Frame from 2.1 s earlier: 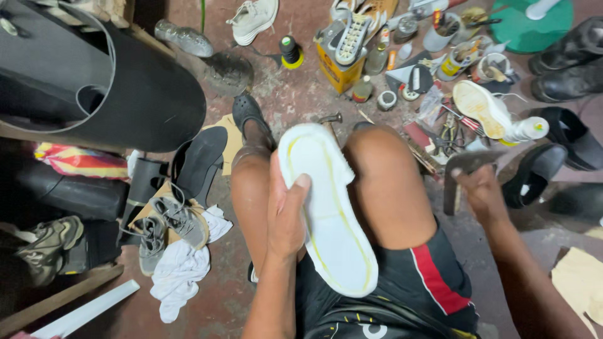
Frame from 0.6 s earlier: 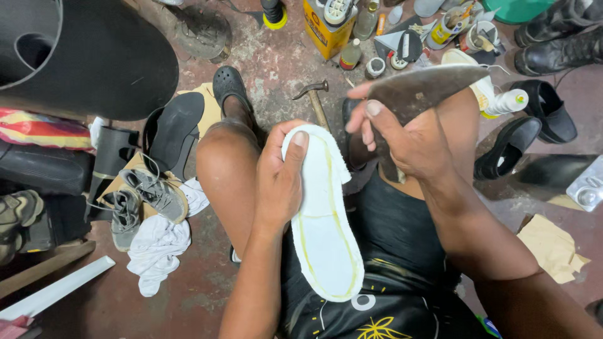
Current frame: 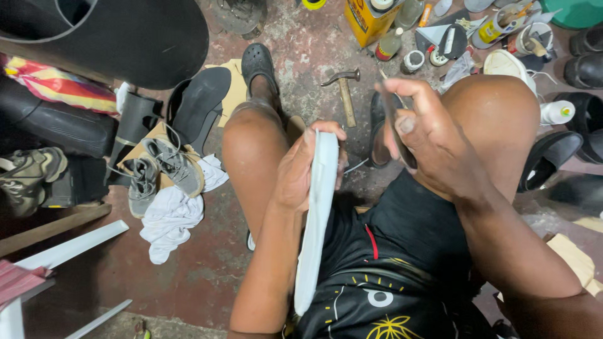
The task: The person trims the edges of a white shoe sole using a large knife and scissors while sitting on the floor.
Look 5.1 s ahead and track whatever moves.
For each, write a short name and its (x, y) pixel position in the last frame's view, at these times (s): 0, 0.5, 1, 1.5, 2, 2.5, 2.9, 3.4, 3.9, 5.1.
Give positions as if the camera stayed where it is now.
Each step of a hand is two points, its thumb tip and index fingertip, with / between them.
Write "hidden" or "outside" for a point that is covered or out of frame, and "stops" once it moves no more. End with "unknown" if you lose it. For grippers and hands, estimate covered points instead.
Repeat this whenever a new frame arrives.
white shoe sole: (317, 218) (328, 221) (325, 224) (327, 220) (322, 227) (321, 220) (310, 195) (304, 179) (302, 178) (301, 184)
large curved knife: (397, 127) (367, 147) (365, 156) (369, 153) (360, 165) (359, 156) (365, 111) (357, 101) (352, 106) (355, 117)
left hand: (307, 133)/(341, 137) (339, 149)/(361, 145) (333, 146)/(354, 132) (342, 150)/(358, 155) (335, 144)/(358, 136) (336, 140)/(355, 130) (330, 98)/(353, 90) (318, 76)/(341, 80) (312, 77)/(336, 83) (310, 77)/(334, 77)
right hand: (397, 126)/(381, 101) (365, 126)/(356, 102) (360, 139)/(351, 113) (364, 137)/(360, 112) (358, 150)/(349, 126) (356, 137)/(346, 116) (359, 87)/(345, 63) (355, 82)/(339, 59) (351, 88)/(334, 64) (353, 101)/(334, 78)

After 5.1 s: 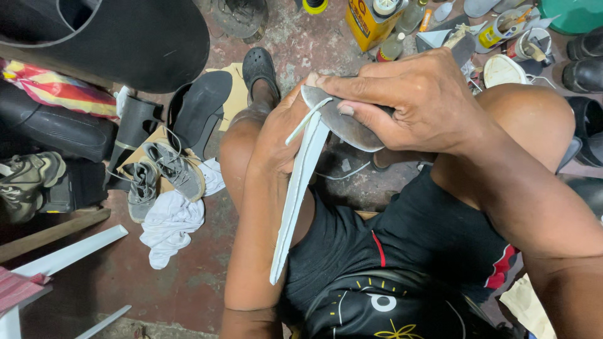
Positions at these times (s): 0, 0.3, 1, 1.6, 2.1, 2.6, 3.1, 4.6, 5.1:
white shoe sole: (298, 188) (300, 186) (300, 184) (304, 182) (297, 178) (294, 169) (320, 147) (317, 154) (306, 179)
large curved knife: (352, 122) (354, 120) (349, 125) (340, 113) (331, 130) (363, 104) (372, 70) (367, 79) (360, 91)
left hand: (307, 82)/(331, 82) (307, 83)/(330, 74) (307, 79)/(332, 80) (305, 77)/(330, 72) (291, 69)/(320, 75) (273, 68)/(306, 75) (262, 69)/(284, 64) (275, 77)/(285, 70) (282, 79)/(315, 81)
right hand: (350, 107)/(331, 84) (349, 101)/(329, 76) (356, 109)/(324, 84) (341, 89)/(322, 59) (334, 115)/(315, 87) (359, 87)/(341, 66) (338, 107)/(339, 34) (344, 105)/(336, 41) (347, 100)/(341, 36)

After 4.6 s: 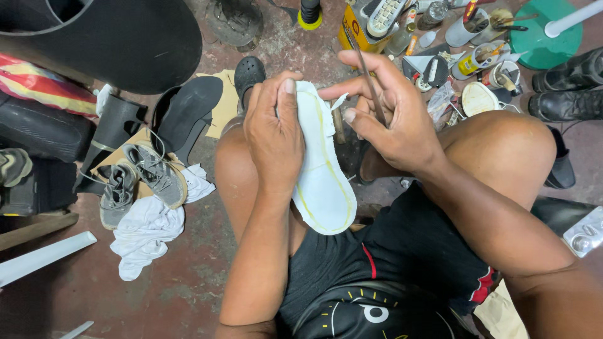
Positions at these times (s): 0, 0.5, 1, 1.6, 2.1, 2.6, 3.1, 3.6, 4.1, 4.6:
white shoe sole: (320, 160) (307, 185) (310, 185) (304, 189) (306, 188) (305, 190) (303, 188) (312, 182) (297, 181) (291, 183)
large curved knife: (373, 92) (368, 102) (344, 107) (344, 129) (346, 123) (339, 137) (335, 134) (349, 126) (345, 99) (319, 97)
left hand: (286, 83)/(295, 78) (291, 86)/(322, 90) (304, 89)/(331, 83) (301, 86)/(326, 87) (303, 88)/(327, 88) (303, 86)/(330, 91) (311, 91)/(330, 87) (297, 80)/(324, 87) (259, 107)/(265, 98) (257, 117)/(264, 109)
right hand: (350, 115)/(346, 55) (355, 110)/(353, 51) (341, 105)/(335, 61) (343, 127)/(334, 84) (343, 120)/(336, 80) (339, 132)/(329, 94) (332, 128)/(326, 88) (351, 121)/(344, 82) (321, 143)/(319, 55) (302, 128)/(289, 63)

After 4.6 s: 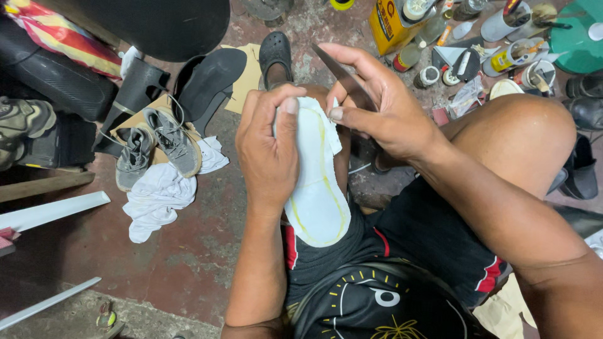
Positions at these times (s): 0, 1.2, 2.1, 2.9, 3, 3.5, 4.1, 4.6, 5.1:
white shoe sole: (316, 173) (301, 191) (311, 187) (289, 196) (296, 191) (307, 207) (298, 197) (306, 205) (308, 204)
large curved knife: (352, 87) (322, 142) (328, 128) (336, 125) (341, 116) (344, 104) (371, 135) (401, 148) (394, 156)
left hand: (288, 101)/(296, 94) (248, 119)/(275, 113) (263, 117)/(284, 111) (225, 113)/(251, 100) (233, 116)/(250, 99) (278, 128)/(284, 115) (282, 139)/(269, 128) (315, 174)/(294, 162) (292, 166)/(289, 160)
right hand: (332, 117)/(324, 48) (310, 163)/(294, 98) (312, 140)/(308, 81) (319, 144)/(305, 104) (323, 132)/(309, 104) (343, 89)/(318, 70) (370, 114)/(340, 117) (409, 129)/(372, 129) (399, 137)/(367, 128)

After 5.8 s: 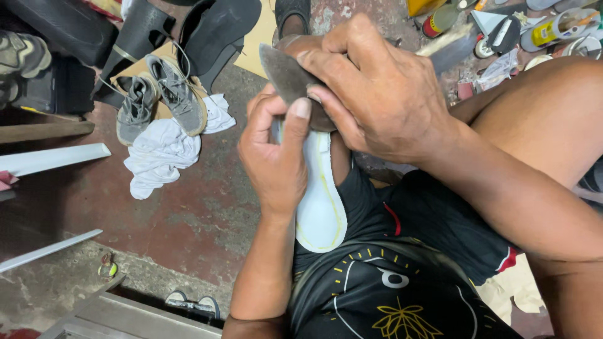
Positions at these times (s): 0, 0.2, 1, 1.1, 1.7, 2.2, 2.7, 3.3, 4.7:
large curved knife: (306, 89) (312, 91) (383, 108) (381, 119) (377, 124) (389, 135) (388, 136) (385, 140) (372, 149)
left hand: (303, 106)/(299, 106) (275, 99)/(281, 113) (316, 142)/(309, 132) (316, 142)/(309, 135) (325, 144)/(318, 139) (323, 143)/(315, 141) stops
right hand: (319, 94)/(317, 56) (411, 79)/(421, 60) (379, 115)/(380, 86) (374, 123)/(377, 93) (361, 129)/(363, 99) (377, 136)/(374, 117) (376, 137)/(372, 114) (372, 141)/(364, 118) (358, 142)/(358, 119)

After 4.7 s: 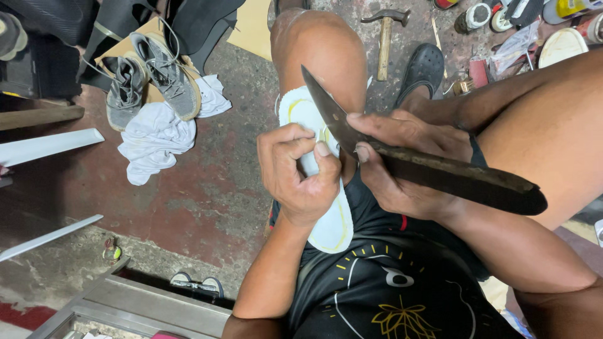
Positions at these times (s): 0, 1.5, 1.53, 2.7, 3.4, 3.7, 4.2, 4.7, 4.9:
white shoe sole: (318, 171) (330, 180) (330, 180) (350, 186) (365, 176) (362, 190) (341, 177) (308, 97) (317, 101)
large curved knife: (375, 151) (432, 72) (428, 71) (418, 124) (426, 104) (423, 110) (415, 120) (442, 30) (439, 34)
left hand: (322, 142)/(311, 143) (312, 117)/(306, 100) (320, 121)/(309, 98) (332, 82)/(367, 68) (361, 72)/(364, 57) (370, 79)/(372, 66) (348, 48)/(373, 39) outside outside
right hand: (360, 142)/(360, 118) (474, 51)/(429, 42) (474, 53)/(428, 47) (426, 122)/(426, 102) (450, 100)/(433, 84) (442, 110)/(426, 93) (428, 107)/(414, 93) (441, 10)/outside (438, 15)/outside

